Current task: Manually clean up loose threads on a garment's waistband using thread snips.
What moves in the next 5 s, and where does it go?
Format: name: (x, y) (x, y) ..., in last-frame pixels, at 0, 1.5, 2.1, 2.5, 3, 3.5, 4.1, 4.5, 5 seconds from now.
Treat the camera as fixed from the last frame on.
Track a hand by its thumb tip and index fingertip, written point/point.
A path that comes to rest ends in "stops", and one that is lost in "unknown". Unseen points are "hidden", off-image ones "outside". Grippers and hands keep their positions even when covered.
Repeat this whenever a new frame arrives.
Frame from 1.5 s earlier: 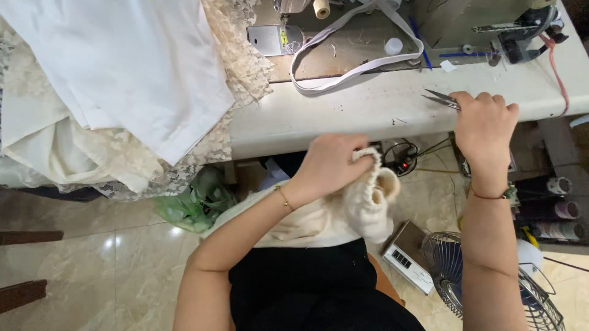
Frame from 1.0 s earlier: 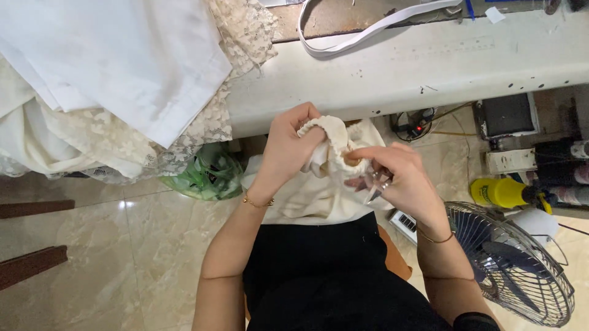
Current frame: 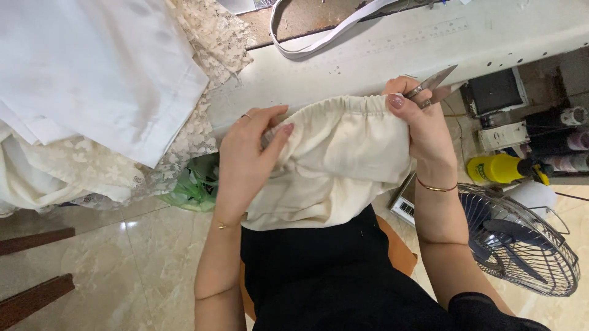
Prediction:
cream garment with elastic waistband: (329, 164) (335, 178) (338, 178) (334, 176) (335, 177) (331, 180) stops
metal thread snips: (425, 91) (399, 140) (378, 139) (403, 127) (382, 151) (397, 150) (404, 119) (375, 140) (364, 142)
left hand: (290, 127)/(285, 110) (326, 120)/(333, 107) (333, 121)/(336, 102) (328, 123)/(326, 102) (334, 125)/(332, 109) (337, 127)/(335, 127) (320, 120)/(328, 139) (321, 118)/(324, 140) (325, 117)/(328, 133)
right hand: (392, 98)/(389, 104) (366, 127)/(374, 115) (368, 114)/(374, 112) (371, 129)/(394, 101) (357, 132)/(361, 128) (367, 129)/(369, 124) (366, 124)/(360, 127) (360, 156)/(372, 131) (350, 155)/(363, 140)

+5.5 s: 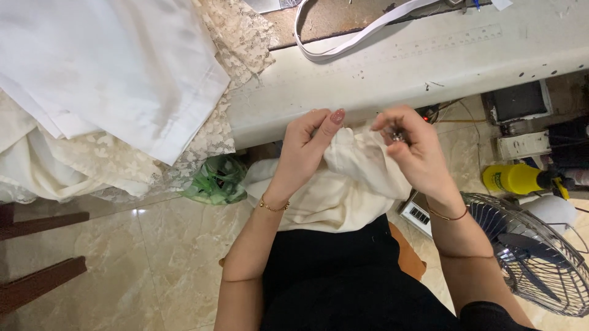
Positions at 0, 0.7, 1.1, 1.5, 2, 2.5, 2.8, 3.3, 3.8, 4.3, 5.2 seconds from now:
metal thread snips: (398, 136) (417, 114) (398, 133) (443, 105) (379, 138) (382, 131) (381, 137) (377, 121) (372, 136) (393, 113) (409, 93)
left hand: (339, 115)/(332, 136) (351, 126)/(344, 135) (343, 117)/(337, 134) (339, 115)/(333, 139) (336, 113)/(332, 140) (334, 112)/(328, 141) (333, 111)/(328, 141) (335, 112)/(326, 143) (336, 113)/(330, 140) (346, 126)/(346, 133) (345, 129)/(352, 129)
right hand: (373, 149)/(379, 128) (393, 131)/(390, 137) (365, 142)/(368, 122) (411, 97)/(417, 97) (367, 150)/(376, 129) (368, 141)/(375, 128) (368, 147)/(376, 130) (371, 127)/(371, 131) (362, 146)/(372, 133) (366, 128)/(365, 131) (395, 106)/(381, 101)

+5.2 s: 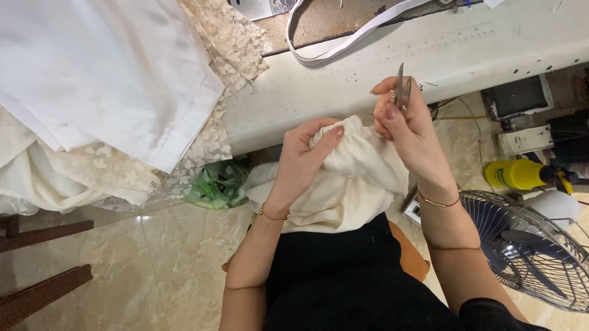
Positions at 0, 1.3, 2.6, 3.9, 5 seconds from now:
metal thread snips: (400, 94) (366, 145) (391, 139) (380, 117) (386, 138)
left hand: (339, 130)/(346, 131) (337, 128)/(337, 124) (336, 124)/(351, 129) (355, 131)/(349, 127) (348, 131)/(348, 125)
right hand: (387, 107)/(374, 102) (362, 155)/(355, 124) (381, 146)/(371, 127) (369, 120)/(380, 113) (372, 149)/(383, 119)

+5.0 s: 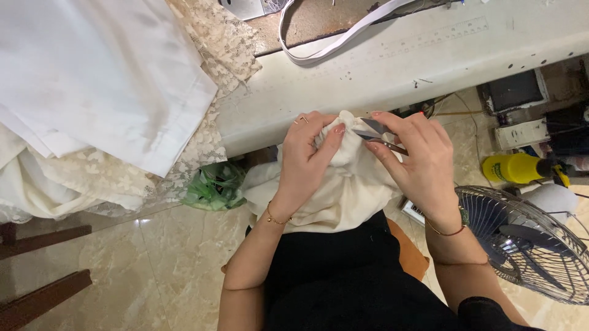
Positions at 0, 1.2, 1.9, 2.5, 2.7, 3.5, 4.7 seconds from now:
metal thread snips: (380, 135) (377, 132) (377, 129) (372, 130) (392, 119) (382, 141) (398, 130)
left hand: (341, 130)/(341, 123) (343, 129)/(340, 122) (345, 127)/(340, 121) (346, 129)/(344, 125) (345, 129)/(344, 128) (353, 133)/(353, 130) (336, 128)/(349, 128)
right hand: (366, 147)/(376, 117) (366, 142)/(376, 114) (365, 139)/(377, 109) (363, 138)/(370, 108) (376, 130)/(380, 96) (365, 132)/(372, 127) (380, 140)/(376, 104)

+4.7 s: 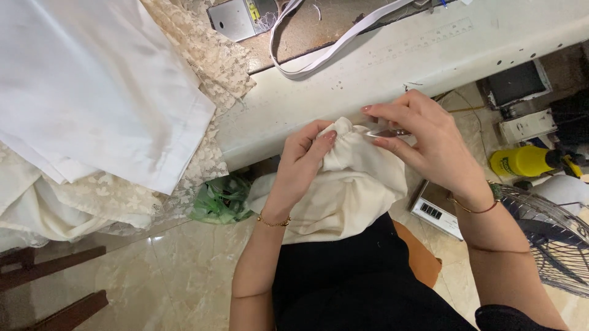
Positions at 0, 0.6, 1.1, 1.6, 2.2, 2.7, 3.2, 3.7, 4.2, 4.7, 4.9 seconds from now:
cream garment with elastic waistband: (341, 188) (339, 190) (337, 191) (334, 194) (334, 194) (323, 195) (328, 185) (329, 188) (331, 187) (335, 188) (336, 188)
metal thread snips: (389, 132) (383, 135) (384, 137) (375, 124) (369, 122) (361, 161) (379, 128) (364, 137) (382, 124) (377, 132) (385, 124)
left hand: (331, 134)/(344, 134) (335, 138)/(345, 137) (335, 134)/(345, 138) (327, 133)/(344, 145) (334, 137)/(349, 148) (312, 127)/(326, 136) (309, 119)/(327, 138) (319, 120)/(319, 146) (317, 122)/(319, 148) (333, 131)/(339, 132) (329, 130)/(337, 135)
right hand: (374, 143)/(367, 110) (355, 138)/(356, 131) (358, 121)/(367, 120) (353, 130)/(353, 133) (348, 128)/(350, 130) (349, 169)/(355, 169) (355, 135)/(349, 134) (343, 140)/(340, 131) (359, 129)/(354, 117) (354, 130)/(357, 124) (360, 119)/(365, 116)

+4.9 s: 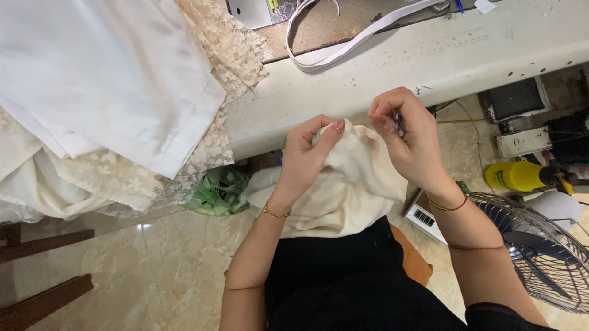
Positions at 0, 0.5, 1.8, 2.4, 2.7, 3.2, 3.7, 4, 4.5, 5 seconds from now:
metal thread snips: (399, 124) (386, 139) (392, 122) (374, 142) (370, 142) (384, 127) (399, 124) (408, 122) (395, 120) (378, 149)
left hand: (341, 125)/(347, 132) (339, 125)/(343, 134) (343, 136)/(343, 153) (340, 127)/(342, 145) (344, 128)/(344, 145) (344, 130)/(350, 139) (352, 135)/(350, 141) (352, 134)/(350, 141) (350, 140)/(353, 134) (347, 137)/(349, 130)
right hand: (373, 117)/(379, 115) (355, 141)/(362, 123) (374, 122)/(370, 123) (367, 156)/(374, 137) (364, 156)/(375, 136) (380, 134)/(374, 130) (372, 139)/(372, 137) (384, 132)/(380, 132) (384, 126)/(385, 102) (375, 157)/(368, 130)

